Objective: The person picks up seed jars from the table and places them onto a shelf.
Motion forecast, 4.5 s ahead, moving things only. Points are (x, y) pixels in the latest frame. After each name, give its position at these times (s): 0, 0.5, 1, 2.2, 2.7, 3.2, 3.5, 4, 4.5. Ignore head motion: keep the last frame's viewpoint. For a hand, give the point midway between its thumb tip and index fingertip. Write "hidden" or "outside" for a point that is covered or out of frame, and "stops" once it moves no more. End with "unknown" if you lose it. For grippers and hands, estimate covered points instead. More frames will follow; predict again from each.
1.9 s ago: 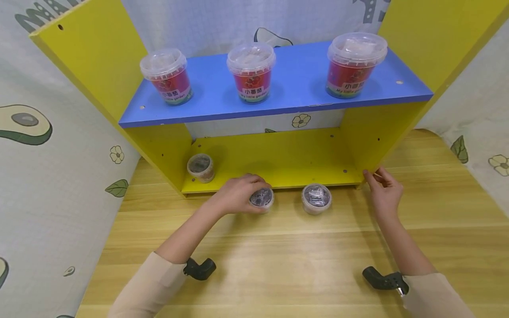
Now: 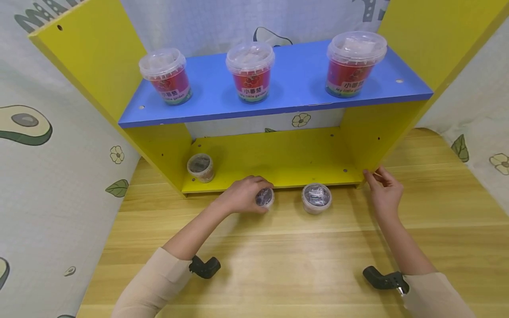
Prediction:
small clear seed jar with dark contents: (263, 199) (263, 192) (261, 193) (258, 170) (258, 165) stops
left hand: (280, 200) (280, 193) (279, 193) (275, 170) (276, 166) stops

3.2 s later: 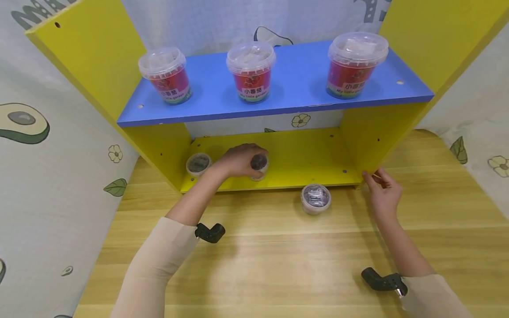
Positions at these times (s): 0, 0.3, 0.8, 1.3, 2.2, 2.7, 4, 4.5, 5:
left hand: (275, 166) (274, 165) (274, 166) (276, 164) (283, 174) (288, 202) (307, 205) (325, 202) (330, 200)

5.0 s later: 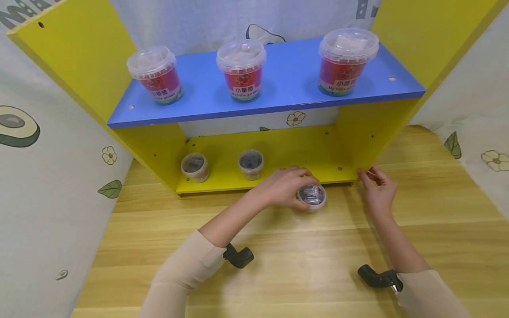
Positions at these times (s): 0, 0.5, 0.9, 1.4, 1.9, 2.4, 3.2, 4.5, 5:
small clear seed jar with dark contents: (312, 197) (313, 197) (314, 198) (316, 197) (315, 197) (316, 197) (318, 183) (321, 159) (321, 158)
left hand: (325, 198) (329, 199) (330, 199) (329, 199) (330, 199) (330, 199) (336, 184) (337, 158) (337, 158)

